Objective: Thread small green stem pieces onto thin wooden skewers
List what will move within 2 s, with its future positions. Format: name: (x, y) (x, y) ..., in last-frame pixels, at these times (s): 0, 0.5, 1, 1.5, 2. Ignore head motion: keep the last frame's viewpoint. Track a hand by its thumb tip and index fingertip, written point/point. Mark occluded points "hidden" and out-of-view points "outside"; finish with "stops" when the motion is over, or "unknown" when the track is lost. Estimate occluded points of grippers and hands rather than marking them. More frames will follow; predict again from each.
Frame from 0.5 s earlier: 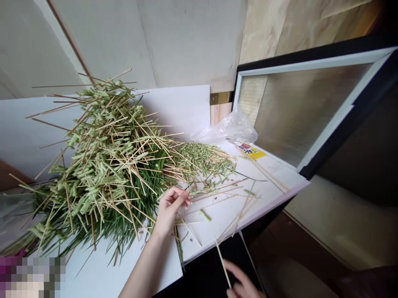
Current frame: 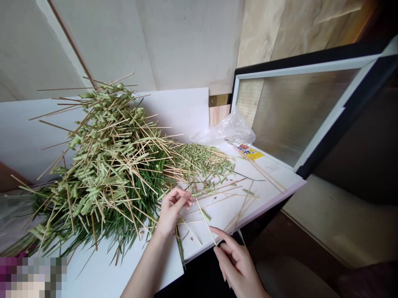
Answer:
thin wooden skewer: (212, 236) (212, 237) (220, 240) (222, 240) (219, 226)
left hand: (191, 193)/(190, 198) (194, 194)/(192, 199) (201, 201)/(195, 206) (209, 216)/(205, 218) (210, 205)/(204, 208)
right hand: (216, 245)/(207, 228) (215, 243)/(206, 228) (218, 243)/(213, 227) (220, 243)/(218, 225) (225, 238)/(223, 256)

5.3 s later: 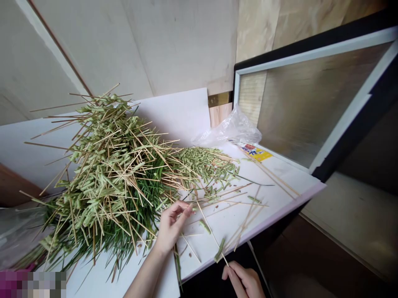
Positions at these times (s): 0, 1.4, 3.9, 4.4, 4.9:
small green stem piece: hidden hidden (205, 177) (190, 196) (191, 196)
left hand: (191, 207)/(191, 212) (186, 202)/(186, 206) (206, 176)/(199, 179) (188, 200)/(186, 202) (190, 202)/(189, 202)

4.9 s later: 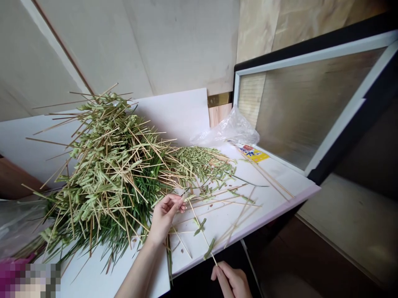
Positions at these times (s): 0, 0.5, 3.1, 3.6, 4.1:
small green stem piece: (185, 195) (185, 198) hidden hidden (201, 220)
small green stem piece: hidden hidden hidden (195, 184) (187, 197)
left hand: (183, 200)/(183, 201) (184, 201)/(183, 204) (206, 152)/(204, 150) (192, 183)/(189, 185) (187, 197)/(188, 203)

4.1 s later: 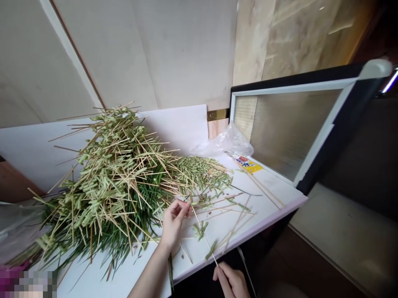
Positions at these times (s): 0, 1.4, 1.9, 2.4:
thin wooden skewer: (207, 242) hidden (113, 57) hidden
small green stem piece: (211, 249) hidden (107, 57) hidden
small green stem piece: (203, 231) hidden (92, 49) hidden
small green stem piece: (200, 228) hidden (87, 46) hidden
small green stem piece: (190, 204) hidden (84, 44) hidden
left hand: (190, 204)/(190, 210) (187, 208)/(196, 216) unknown

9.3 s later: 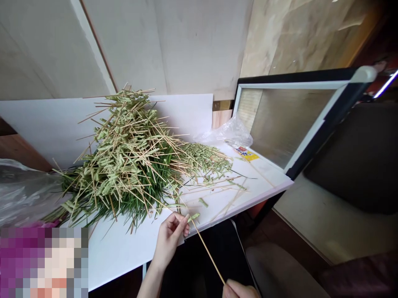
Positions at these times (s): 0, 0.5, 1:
small green stem piece: (193, 218) (204, 226) (224, 220)
left hand: (188, 218)/(186, 226) (197, 224)/(195, 234) (216, 217)/(216, 226)

